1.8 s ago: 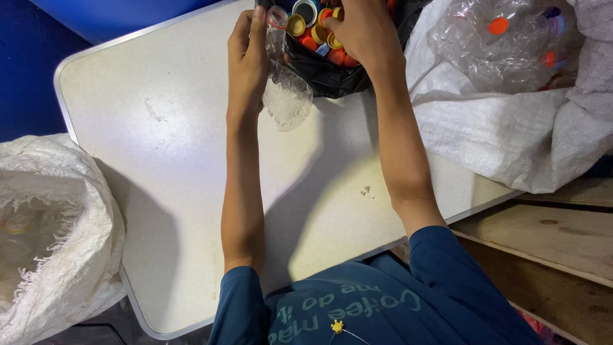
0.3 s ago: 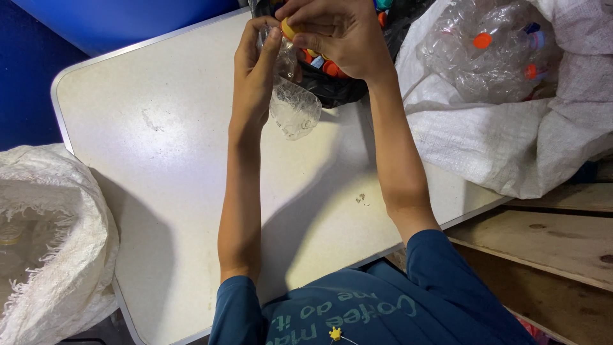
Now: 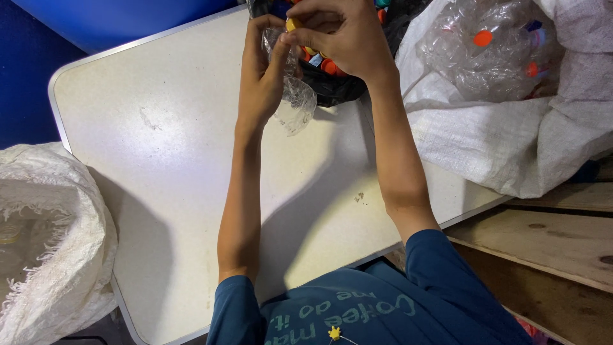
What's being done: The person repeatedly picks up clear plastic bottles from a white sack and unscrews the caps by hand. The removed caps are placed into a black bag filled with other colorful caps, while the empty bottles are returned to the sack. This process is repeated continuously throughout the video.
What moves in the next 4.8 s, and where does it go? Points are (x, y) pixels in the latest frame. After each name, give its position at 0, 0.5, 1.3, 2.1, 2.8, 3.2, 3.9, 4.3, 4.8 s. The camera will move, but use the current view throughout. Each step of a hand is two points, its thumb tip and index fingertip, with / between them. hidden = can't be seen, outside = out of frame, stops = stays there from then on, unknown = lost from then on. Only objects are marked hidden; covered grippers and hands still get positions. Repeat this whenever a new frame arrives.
crumpled clear plastic bottle: (289, 84) (293, 59) (286, 82) (275, 89) (270, 57) (262, 113) (266, 62) (260, 67) (259, 69)
yellow bottle cap: (290, 26) (310, 42) hidden hidden hidden hidden hidden hidden hidden
orange-red bottle cap: hidden hidden (322, 31) (295, 43) (291, 43) (289, 59) hidden hidden hidden
left hand: (286, 37)/(286, 21) (307, 50)/(298, 25) (300, 50)/(290, 34) (290, 51)/(285, 35) (289, 56)/(274, 24) (276, 64)/(280, 58) (287, 66)/(274, 34) (286, 71)/(272, 40) (282, 75)/(267, 43)
right hand: (290, 36)/(291, 14) (296, 23)/(304, 31) (314, 37)/(320, 18) (296, 53)/(293, 34) (287, 44)/(290, 35) (272, 55)/(281, 45) (285, 28)/(284, 21) (278, 32)/(291, 37) (278, 40)/(293, 58)

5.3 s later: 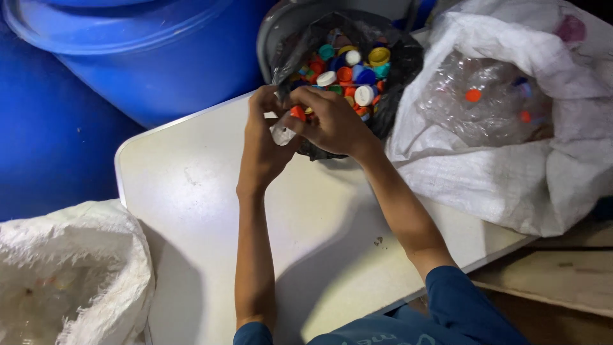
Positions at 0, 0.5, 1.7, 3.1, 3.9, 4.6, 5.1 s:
crumpled clear plastic bottle: (284, 128) (429, 75) (472, 72) hidden hidden hidden hidden
orange-red bottle cap: (297, 114) (455, 69) (492, 62) hidden hidden hidden (433, 101)
clear bottle with yellow neck ring: hidden hidden hidden hidden (31, 294) (123, 216) (215, 147)
left hand: (305, 132)/(276, 87) (399, 129)/(377, 93) (437, 148)/(447, 118) (98, 311)/(34, 304) (43, 293)/(21, 279) (120, 228)/(105, 191) (230, 139)/(214, 136)
right hand: (280, 123)/(289, 103) (435, 78)/(456, 64) (471, 70)/(514, 49) (136, 291)/(119, 282) (130, 277)/(108, 265) (159, 233)/(147, 208) (232, 187)/(235, 168)

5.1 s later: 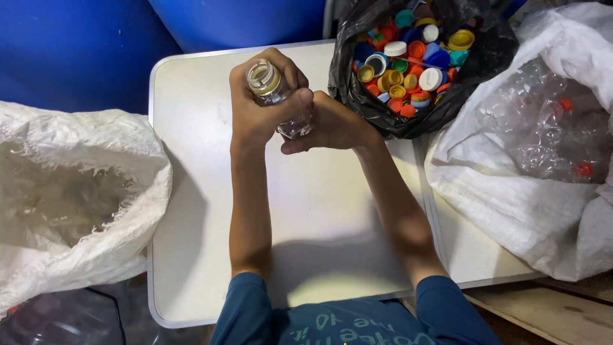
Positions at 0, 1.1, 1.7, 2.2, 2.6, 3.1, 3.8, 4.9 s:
clear bottle with yellow neck ring: (283, 101) (295, 103) (291, 96) (287, 106) (292, 126) (320, 91) (327, 86) (330, 97)
left hand: (308, 96)/(289, 89) (312, 118)/(298, 80) (321, 98)/(309, 77) (321, 117)/(305, 96) (322, 146)/(307, 130) (341, 98)/(321, 56) (348, 96)/(338, 63) (346, 112)/(347, 75)
right hand: (285, 149)/(290, 128) (288, 152)/(287, 121) (291, 134)/(297, 85) (294, 146)/(301, 126) (294, 159)/(297, 143) (387, 72)/(387, 51) (364, 76)/(367, 56) (359, 63)/(362, 72)

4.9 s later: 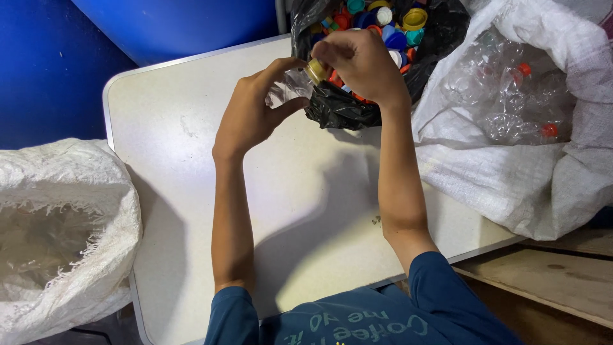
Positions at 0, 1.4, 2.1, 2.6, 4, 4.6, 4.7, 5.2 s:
clear bottle with yellow neck ring: (289, 91) (276, 101) (293, 89) (269, 113) (485, 69) (480, 68) (481, 65) (498, 53)
gold bottle cap: (318, 69) (300, 84) (309, 76) hidden (505, 61) (454, 41) (468, 42) (469, 57)
left hand: (308, 105)/(303, 66) (297, 120)/(283, 80) (304, 106)/(289, 73) (296, 122)/(291, 86) (460, 126)/(446, 70) (453, 123)/(471, 73) (452, 123)/(471, 72) (414, 129)/(435, 87)
right hand: (315, 53)/(321, 62) (291, 68)/(319, 86) (305, 53)/(323, 88) (293, 76)/(317, 84) (487, 77)/(559, 30) (501, 66)/(512, 51) (515, 63)/(520, 53) (492, 50)/(514, 28)

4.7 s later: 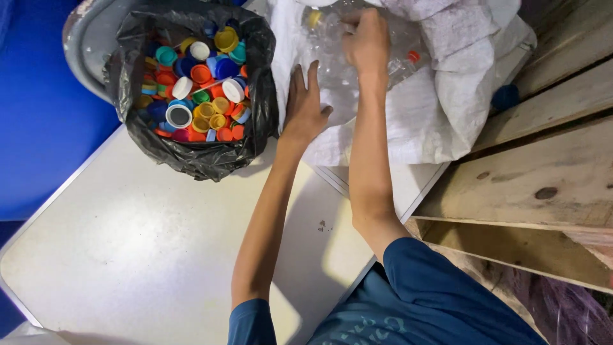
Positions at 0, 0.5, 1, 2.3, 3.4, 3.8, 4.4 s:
clear bottle with yellow neck ring: (335, 34) (331, 26) (327, 63) stops
gold bottle cap: (314, 18) (315, 38) (328, 41) stops
clear yellowish plastic bottle: hidden hidden hidden outside (141, 242) (165, 189) (180, 184)
left hand: (329, 110)/(313, 61) (280, 155)/(265, 115) outside outside (162, 215)/(115, 208) (162, 170)/(128, 153) (181, 159)/(158, 144)
right hand: (347, 29)/(345, 18) (303, 45)/(303, 19) outside outside (183, 115)/(179, 89) (231, 104)/(212, 79) (209, 70)/(213, 52)

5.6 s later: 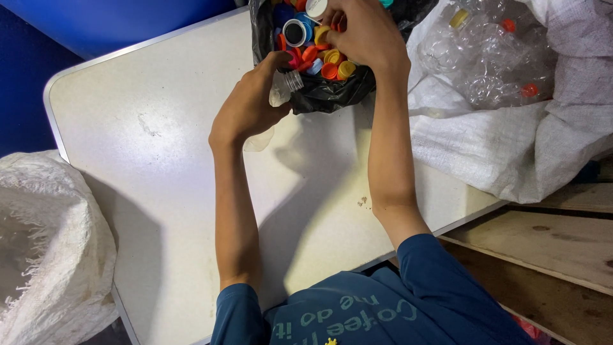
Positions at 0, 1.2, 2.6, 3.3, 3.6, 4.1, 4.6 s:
clear yellowish plastic bottle: (271, 107) (261, 103) (288, 131) (292, 128) (294, 125) (289, 113) (274, 111)
mustard-yellow bottle cap: hidden hidden hidden hidden (389, 41) (379, 25) (306, 71)
left hand: (292, 109)/(291, 56) (288, 101)/(274, 51) (304, 134)/(320, 65) (309, 130)/(326, 79) (312, 129)/(325, 75) (313, 117)/(315, 68) (302, 99)/(283, 56)
right hand: (325, 40)/(325, 26) (306, 33)/(313, 27) (365, 93)/(345, 54) (387, 60)/(388, 32) (391, 54)/(390, 29) (378, 45)/(387, 28) (312, 88)/(300, 64)

